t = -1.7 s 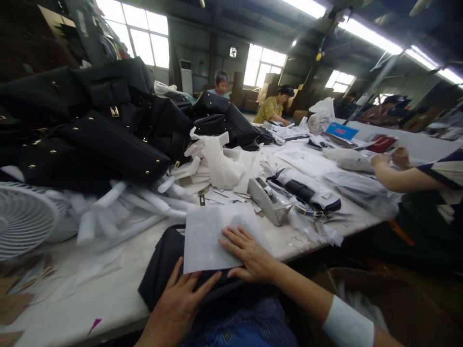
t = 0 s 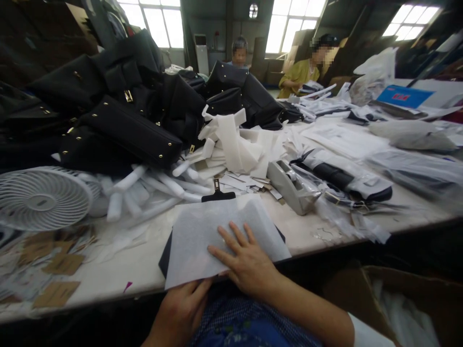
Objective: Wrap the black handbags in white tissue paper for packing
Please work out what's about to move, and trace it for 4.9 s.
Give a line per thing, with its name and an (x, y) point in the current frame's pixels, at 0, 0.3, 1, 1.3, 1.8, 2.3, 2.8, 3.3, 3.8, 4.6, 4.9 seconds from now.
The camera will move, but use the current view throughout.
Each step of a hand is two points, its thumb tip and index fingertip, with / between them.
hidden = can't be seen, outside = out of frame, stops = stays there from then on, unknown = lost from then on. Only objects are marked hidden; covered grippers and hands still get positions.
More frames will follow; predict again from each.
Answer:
left hand: (203, 289)/(214, 275) (201, 298)/(214, 285) (217, 262)/(224, 240) (217, 259)/(225, 238) (219, 261)/(223, 236) (213, 263)/(223, 241) (212, 260)/(222, 241) (212, 260)/(223, 241) (213, 259)/(223, 240) (212, 260)/(225, 243) (212, 260)/(225, 245)

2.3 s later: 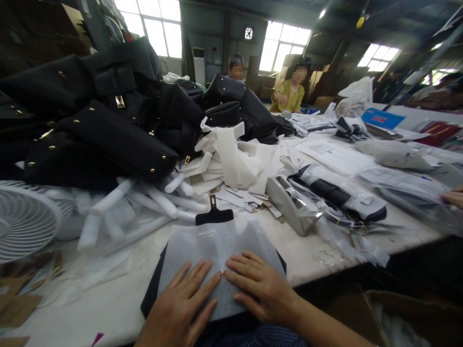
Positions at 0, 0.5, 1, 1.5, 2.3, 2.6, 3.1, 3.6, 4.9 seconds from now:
left hand: (209, 301)/(222, 273) (208, 297)/(220, 272) (208, 296)/(220, 271) (209, 296)/(220, 270) (208, 296)/(223, 275) (207, 296)/(223, 277) (210, 296)/(221, 272) (206, 292)/(223, 280) (204, 286)/(225, 275)
right hand: (237, 299)/(224, 274) (236, 293)/(224, 272) (235, 289)/(223, 272) (236, 288)/(221, 271) (237, 288)/(220, 270) (236, 287)/(223, 270) (236, 286)/(221, 270) (241, 290)/(224, 272) (230, 279)/(217, 267)

